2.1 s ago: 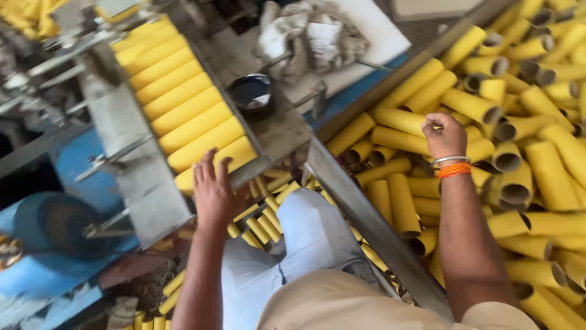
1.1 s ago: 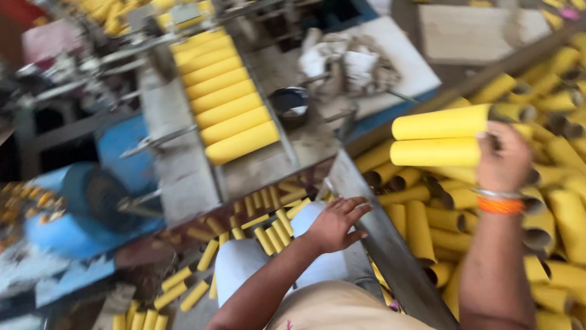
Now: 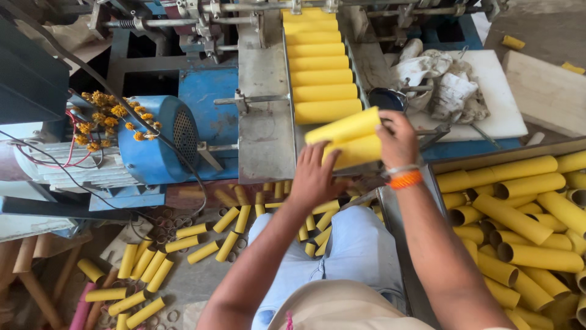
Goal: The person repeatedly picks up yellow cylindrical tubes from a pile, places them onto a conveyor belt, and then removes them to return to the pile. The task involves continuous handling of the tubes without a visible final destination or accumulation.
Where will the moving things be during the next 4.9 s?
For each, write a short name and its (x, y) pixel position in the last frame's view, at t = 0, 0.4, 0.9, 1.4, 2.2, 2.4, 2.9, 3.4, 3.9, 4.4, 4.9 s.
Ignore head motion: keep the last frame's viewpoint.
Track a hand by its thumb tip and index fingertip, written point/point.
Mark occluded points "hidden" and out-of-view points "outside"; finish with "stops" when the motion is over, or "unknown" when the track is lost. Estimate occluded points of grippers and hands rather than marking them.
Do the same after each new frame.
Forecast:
pair of yellow tubes: (346, 139) (324, 147) (321, 81) stops
pair of yellow tubes: hidden hidden (438, 203) (440, 197) (461, 159) (391, 151) (349, 139) (326, 138) (328, 124) stops
pair of yellow tubes: hidden hidden hidden hidden hidden hidden hidden hidden (495, 229) (501, 223) (510, 204)
left hand: (350, 184)/(338, 150) (320, 175)/(317, 143) (374, 213)/(374, 190) (419, 264)/(437, 234) (371, 214)/(366, 186) (327, 194)/(322, 185) (344, 175)/(327, 140) (320, 164)/(313, 135) (433, 259)/(448, 229) (432, 264)/(444, 238) (447, 254)/(459, 220)
right hand: (375, 126)/(379, 113) (437, 157)/(447, 147) (452, 223)/(475, 203) (439, 216)/(454, 195) (518, 164)/(522, 149) (432, 144)/(431, 132) (384, 132)/(379, 121) (442, 156)/(448, 144) (450, 229)/(474, 218) (518, 245)/(520, 241) (527, 219)/(526, 212)

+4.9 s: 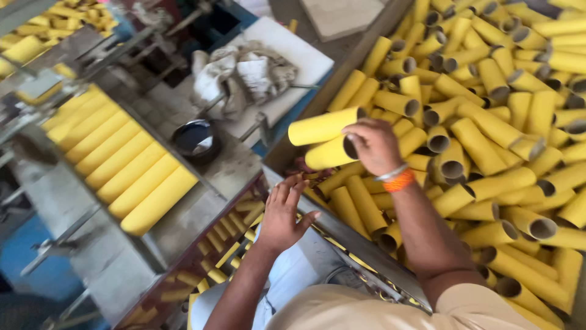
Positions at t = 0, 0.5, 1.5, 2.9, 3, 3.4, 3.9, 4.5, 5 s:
pair of yellow tubes: (328, 138) (198, 194) (168, 210) (132, 184) stops
pair of yellow tubes: hidden hidden hidden (343, 186) (342, 185) (315, 164) (157, 198) (153, 205) (135, 190)
left hand: (319, 214)/(306, 181) (226, 223)/(195, 202) (196, 234)/(167, 211) (327, 224)/(321, 199) (327, 224)/(322, 198) (311, 224)/(291, 184) (186, 217)/(154, 196) (197, 217)/(164, 197) (330, 223)/(320, 195)
right hand: (350, 135)/(346, 131) (230, 166)/(220, 137) (332, 143)/(331, 136) (349, 197)/(341, 188) (350, 197)/(339, 190) (339, 143)/(337, 133) (173, 167)/(164, 156) (335, 135)/(337, 127) (340, 172)/(347, 153)

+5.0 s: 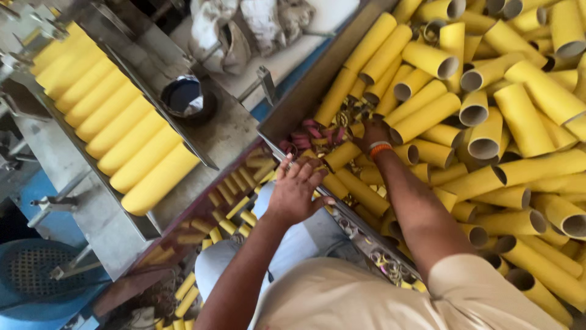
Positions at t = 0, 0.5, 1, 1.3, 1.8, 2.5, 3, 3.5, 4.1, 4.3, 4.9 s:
pair of yellow tubes: hidden hidden (334, 139) (230, 130) (140, 176) (124, 170) stops
pair of yellow tubes: hidden hidden hidden hidden hidden hidden hidden (367, 119) (276, 100) (203, 149) (160, 168)
left hand: (333, 202)/(324, 170) (332, 200)/(321, 170) (334, 200)/(322, 165) (271, 182)/(232, 159) (171, 201)/(134, 188) (258, 191)/(243, 163) (328, 202)/(326, 171) (329, 196)/(325, 166) (244, 211)/(214, 190) (233, 209)/(187, 187) (191, 189)/(154, 175)
right hand: (353, 139)/(363, 118) (305, 144)/(295, 141) (351, 108)/(340, 93) (289, 84)/(280, 52) (170, 125)/(164, 115) (397, 116)/(403, 104) (382, 131)/(383, 126) (379, 110)/(377, 106) (322, 55)/(306, 50) (248, 97)/(234, 94) (223, 106)/(218, 102)

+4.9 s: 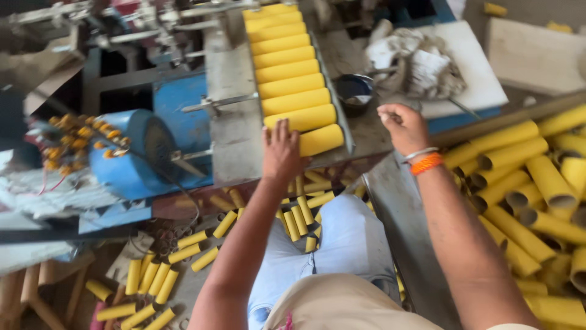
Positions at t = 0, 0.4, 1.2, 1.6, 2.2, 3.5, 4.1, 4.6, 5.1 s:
pair of yellow tubes: (307, 129) (303, 112) stops
pair of yellow tubes: hidden hidden (459, 244) (488, 222) (375, 135) (296, 110) stops
pair of yellow tubes: hidden hidden hidden hidden hidden (472, 250) (477, 206) (482, 167) (383, 138)
left hand: (310, 160)/(294, 131) (361, 181)/(359, 150) (428, 239)/(432, 213) (432, 242)/(438, 214) (371, 197)/(367, 175) (433, 243)/(437, 218) (427, 242)/(431, 218) (415, 224)/(419, 202) (343, 195)/(335, 179)
right hand: (384, 117)/(381, 112) (480, 202)/(481, 197) (493, 247)/(516, 237) (520, 229)/(534, 219) (419, 128)/(425, 110) (451, 251)/(459, 242) (425, 195)/(414, 178) (524, 166)/(524, 152) (432, 123)/(438, 108)

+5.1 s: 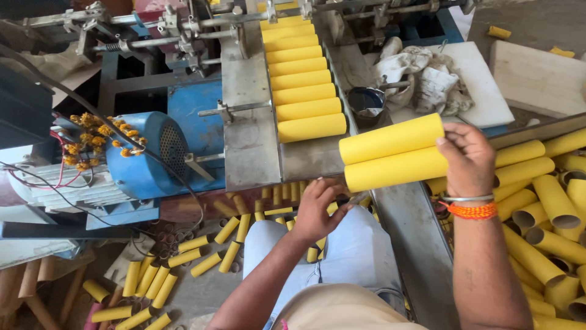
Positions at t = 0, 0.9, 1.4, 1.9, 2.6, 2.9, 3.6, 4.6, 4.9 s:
pair of yellow tubes: (394, 153) (310, 129) (312, 142) (307, 101) stops
pair of yellow tubes: hidden hidden hidden hidden (472, 220) (484, 199) (313, 130) (311, 110) (311, 110)
left hand: (351, 206)/(344, 191) (311, 158)/(299, 124) (310, 170)/(302, 138) (448, 246)/(452, 217) (439, 240)/(436, 221) (433, 237)/(438, 210) (308, 161)/(304, 134) (445, 230)/(452, 202) (462, 245)/(456, 222)
right hand: (440, 140)/(446, 126) (338, 117)/(341, 109) (445, 170)/(449, 165) (449, 238)/(456, 225) (462, 226)/(460, 219) (521, 203)/(521, 192) (347, 124)/(348, 123) (498, 229)/(506, 220) (470, 212)/(482, 192)

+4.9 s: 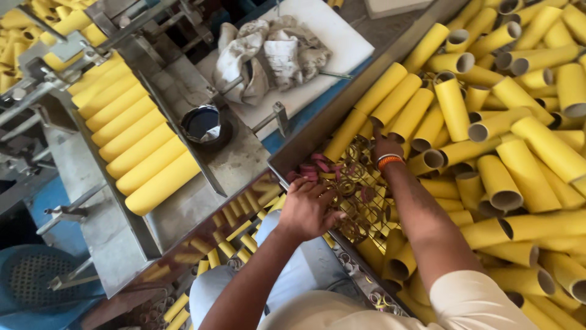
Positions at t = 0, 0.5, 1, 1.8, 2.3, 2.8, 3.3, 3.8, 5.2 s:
pair of yellow tubes: (396, 124) (369, 131) (229, 160) (165, 202) (148, 185) stops
pair of yellow tubes: hidden hidden hidden hidden hidden (375, 182) (390, 138) (372, 143) (153, 206)
left hand: (344, 216)/(334, 193) (337, 213)/(330, 180) (237, 209)/(200, 179) (208, 217)/(200, 197) (330, 194)/(323, 177) (337, 192)/(322, 176) (335, 187)/(321, 178) (299, 194)/(285, 167) (215, 215)/(193, 190)
right hand: (375, 150)/(376, 126) (373, 131)/(382, 130) (258, 134)/(261, 135) (320, 176)/(321, 173) (391, 159)/(398, 146) (395, 160)/(400, 146) (401, 152)/(403, 151) (398, 143)/(404, 123) (370, 184)/(376, 173)

